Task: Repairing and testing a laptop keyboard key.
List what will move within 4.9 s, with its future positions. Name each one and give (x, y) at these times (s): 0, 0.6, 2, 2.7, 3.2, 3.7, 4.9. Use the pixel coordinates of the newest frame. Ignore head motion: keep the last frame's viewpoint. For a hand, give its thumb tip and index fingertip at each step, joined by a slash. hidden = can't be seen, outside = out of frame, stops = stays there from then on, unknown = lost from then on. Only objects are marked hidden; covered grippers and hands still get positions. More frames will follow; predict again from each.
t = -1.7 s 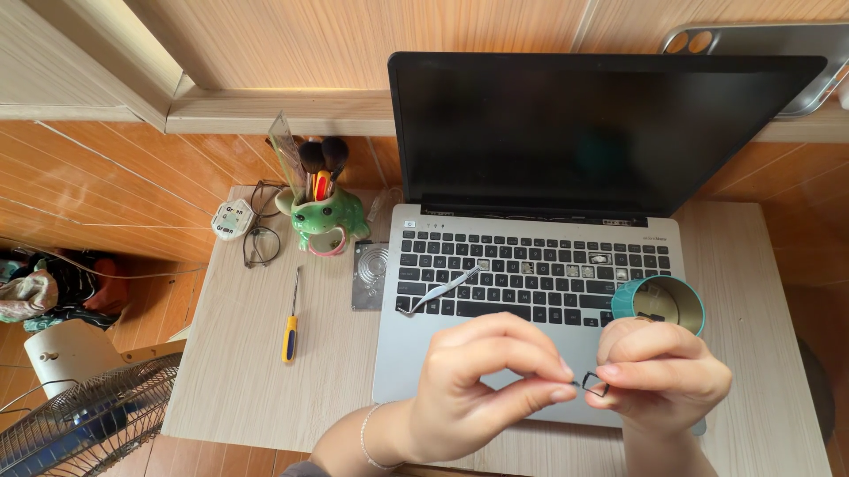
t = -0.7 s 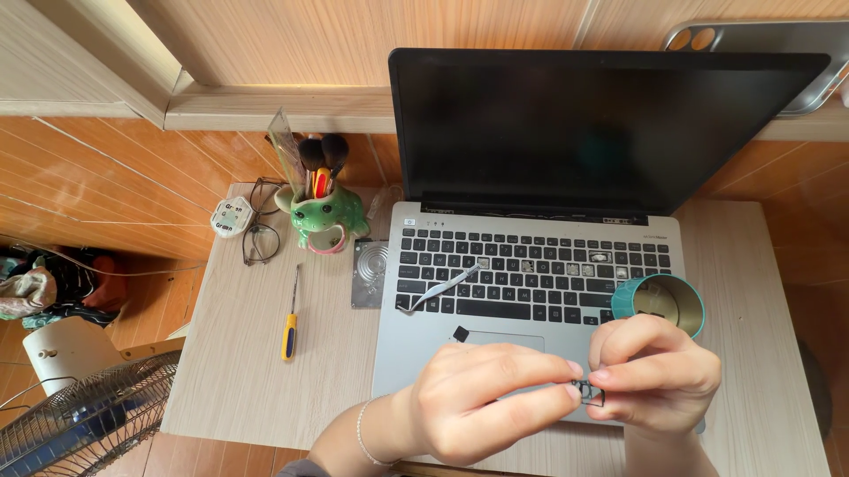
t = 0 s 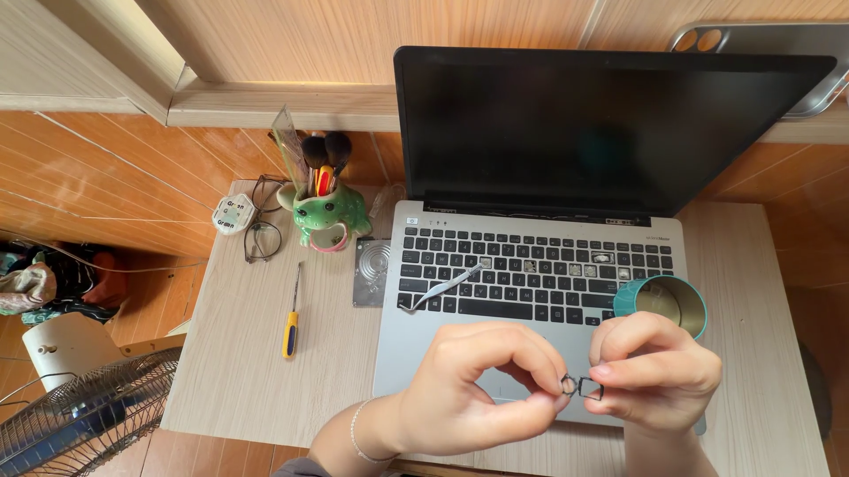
larger black square key hinge frame: (590, 388) (571, 334) (589, 350) (583, 357) (593, 369) (602, 383) (577, 370)
small black key hinge ring: (568, 386) (564, 320) (579, 350) (579, 354) (588, 367) (597, 380) (573, 369)
left hand: (553, 400)/(545, 391) (553, 329)/(554, 328) (561, 360)/(566, 327) (567, 358)/(575, 347) (568, 371)/(575, 362) (581, 387)/(591, 367) (567, 378)/(562, 371)
right hand: (588, 405)/(600, 373) (573, 353)/(573, 322) (595, 369)/(591, 337) (588, 378)/(587, 351) (567, 382)/(586, 357) (611, 415)/(608, 379) (609, 397)/(599, 377)

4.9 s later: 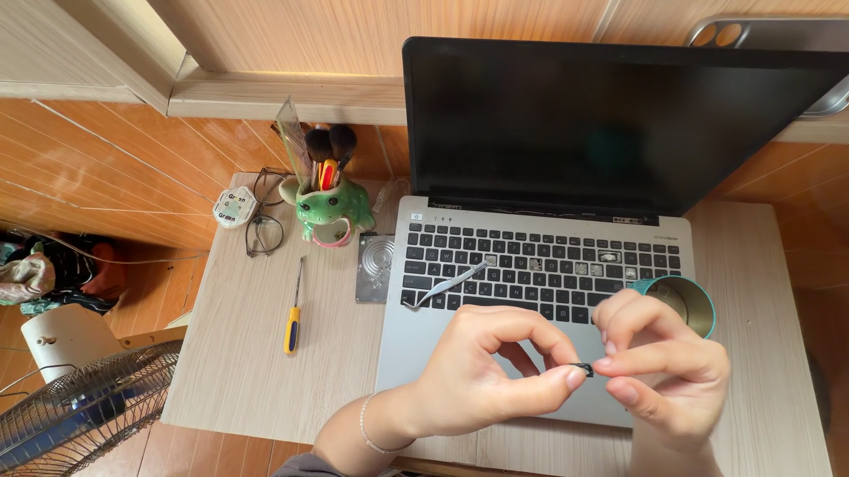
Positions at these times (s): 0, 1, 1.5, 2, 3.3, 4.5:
larger black square key hinge frame: (584, 370) (590, 359) (595, 362) (585, 367) (585, 376) (579, 344)
small black key hinge ring: (580, 368) (587, 359) (593, 362) hidden (583, 376) (577, 344)
left hand: (574, 379)/(569, 371) (578, 365)/(580, 363) (584, 370)/(580, 364) (577, 376)/(564, 370) (571, 376)/(577, 378) (574, 355)/(557, 348)
right hand: (616, 397)/(606, 377) (591, 369)/(597, 361) (595, 376)/(610, 373) (583, 383)/(607, 378) (591, 389)/(602, 379) (589, 364)/(594, 353)

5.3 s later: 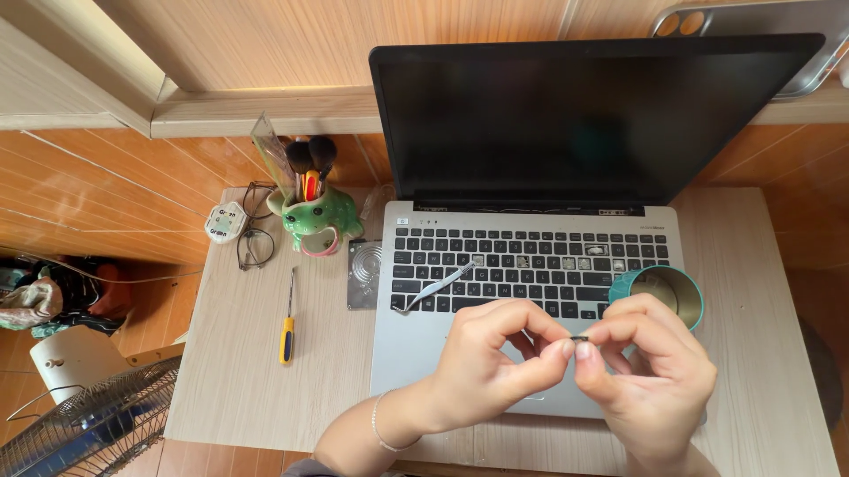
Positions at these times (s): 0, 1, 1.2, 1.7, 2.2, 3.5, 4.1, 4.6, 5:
larger black square key hinge frame: (578, 339) (574, 349) (572, 353) (573, 371) (564, 352) (564, 354) (572, 351) (570, 370) (585, 359)
small black key hinge ring: (577, 339) (572, 349) (572, 355) (571, 371) (562, 352) (562, 354) (571, 351) (569, 370) (585, 359)
left hand: (568, 353)/(563, 344) (569, 364)/(554, 355) (568, 367)/(552, 360) (562, 379)/(550, 373) (553, 362)/(539, 356) (556, 365)/(543, 359) (571, 366)/(548, 355) (558, 377)/(547, 371) (541, 350)/(561, 352)
right hand: (575, 342)/(594, 336) (574, 357)/(594, 355) (576, 364)/(594, 359) (585, 382)/(598, 380) (572, 368)/(582, 348) (573, 367)/(576, 360) (565, 359)/(589, 354) (593, 385)/(581, 371) (604, 364)/(602, 371)

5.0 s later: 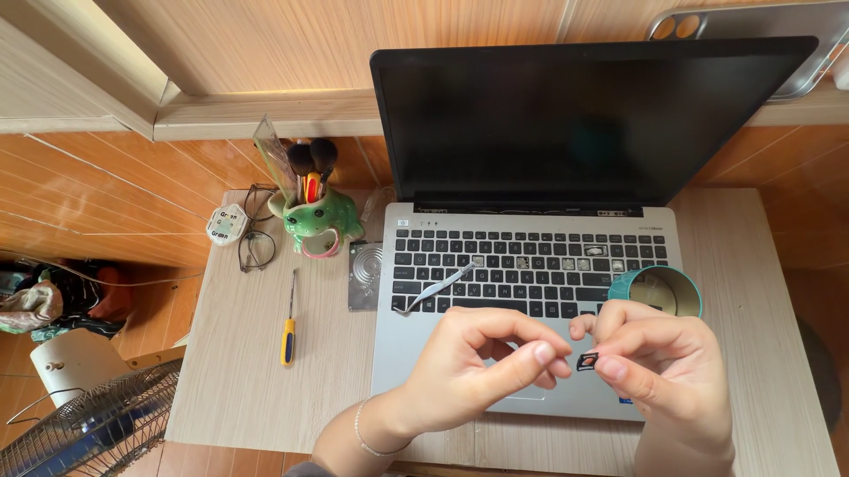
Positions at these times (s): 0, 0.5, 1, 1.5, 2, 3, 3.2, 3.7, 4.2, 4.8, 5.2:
teal round tin: (658, 295) (658, 295) (658, 295) (658, 295) (658, 295) (570, 319) (570, 317) (563, 325) (558, 335) stops
metal tweezers: (439, 285) (439, 285) (439, 285) (439, 285) (439, 285) (456, 253) (444, 280) (503, 345) (504, 346) (534, 349) (546, 346)
larger black square key hinge frame: (588, 360) (571, 338) (565, 314) (527, 289) (524, 290) (517, 293) stops
small black key hinge ring: (588, 360) (570, 338) hidden hidden hidden (512, 301) stops
left hand: (544, 351)/(564, 353) (556, 345)/(562, 339) (553, 315)/(562, 299) (521, 293)/(521, 286) (500, 321)/(502, 314) (437, 272)/(434, 260) (424, 312)/(428, 298) (503, 379)/(506, 361) (499, 369)/(508, 356) (536, 360)/(533, 337) (545, 359)/(543, 335)
right hand: (608, 365)/(605, 372) (581, 348)/(579, 347) (583, 310)/(575, 321) (536, 288)/(533, 290) (587, 315)/(644, 275) (517, 377)/(639, 311) (518, 366)/(646, 318) (508, 378)/(629, 330) (506, 381)/(622, 335) (509, 372)/(614, 339) (518, 363)/(610, 341)

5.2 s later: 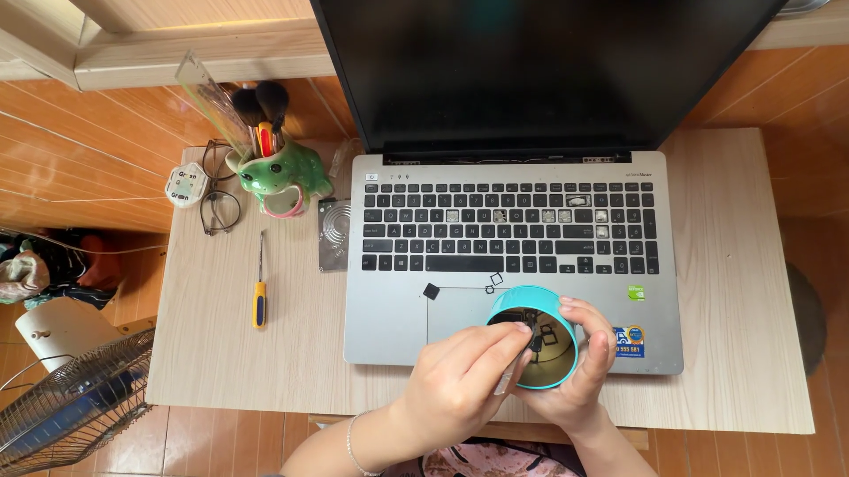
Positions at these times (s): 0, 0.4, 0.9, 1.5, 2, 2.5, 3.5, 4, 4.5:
teal round tin: (533, 338) (529, 337) (534, 331) (532, 336) (538, 334) (627, 295) (604, 312) stops
metal tweezers: (508, 372) (505, 366) hidden hidden (499, 374) (439, 323) (404, 291) (406, 279) (406, 279)
small black key hinge ring: hidden hidden hidden hidden (522, 340) (457, 322) (482, 315) (468, 317) (468, 317)
left hand: (526, 355)/(523, 331) (519, 351)/(520, 328) (509, 376)/(506, 352) (522, 368)/(521, 347) (505, 383)/(502, 362) (452, 319)/(449, 312) (386, 308)/(405, 285) (431, 338)/(447, 315) (425, 322)/(431, 303)
right hand: (501, 351)/(600, 335) (494, 356)/(594, 332) (496, 365)/(612, 328) (501, 355)/(605, 335) (495, 364)/(607, 328) (597, 310)/(716, 275) (485, 329)/(483, 314) (511, 323)/(498, 306) (504, 327)/(498, 312)

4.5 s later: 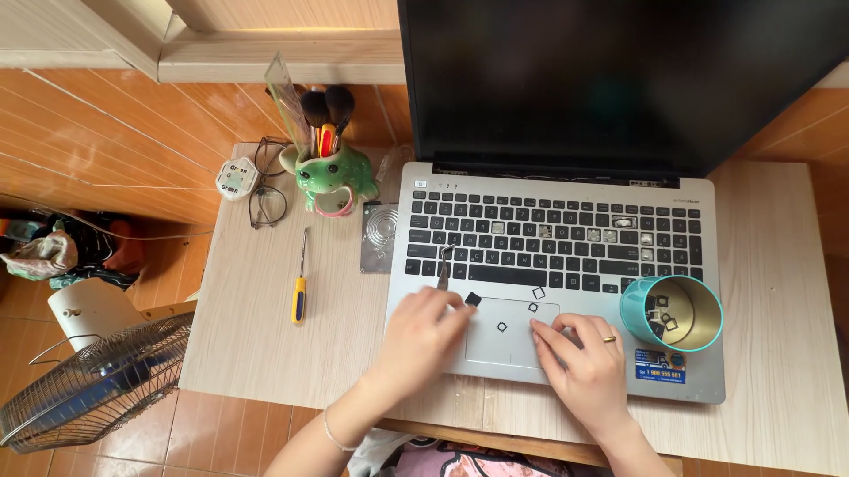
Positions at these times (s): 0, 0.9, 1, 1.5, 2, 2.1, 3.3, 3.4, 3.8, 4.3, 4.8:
larger black square key hinge frame: (539, 293) (539, 293) (539, 293) (545, 303) (554, 286) (555, 280) (625, 326) (623, 320) (622, 323) (638, 341) (631, 345)
small black key hinge ring: (501, 326) hidden hidden hidden hidden hidden (603, 318) (601, 313) (600, 315) (598, 328) (601, 342)
left hand: (461, 329)/(469, 310) (494, 342)/(503, 330) (499, 341)/(501, 332) (494, 340)/(489, 330) (481, 340)/(483, 327) (480, 344)/(486, 332) (588, 326)/(594, 312) (587, 321)/(592, 308) (585, 321)/(593, 309) (573, 324)/(584, 315) (580, 342)/(580, 339)
right hand: (538, 341)/(533, 326) (545, 308)/(544, 290) (544, 308)/(543, 288) (546, 307)/(552, 299) (561, 288)/(559, 270) (563, 282)/(559, 266) (589, 335)/(622, 298) (590, 326)/(630, 295) (593, 328)/(625, 296) (621, 362)/(637, 317) (610, 362)/(635, 318)

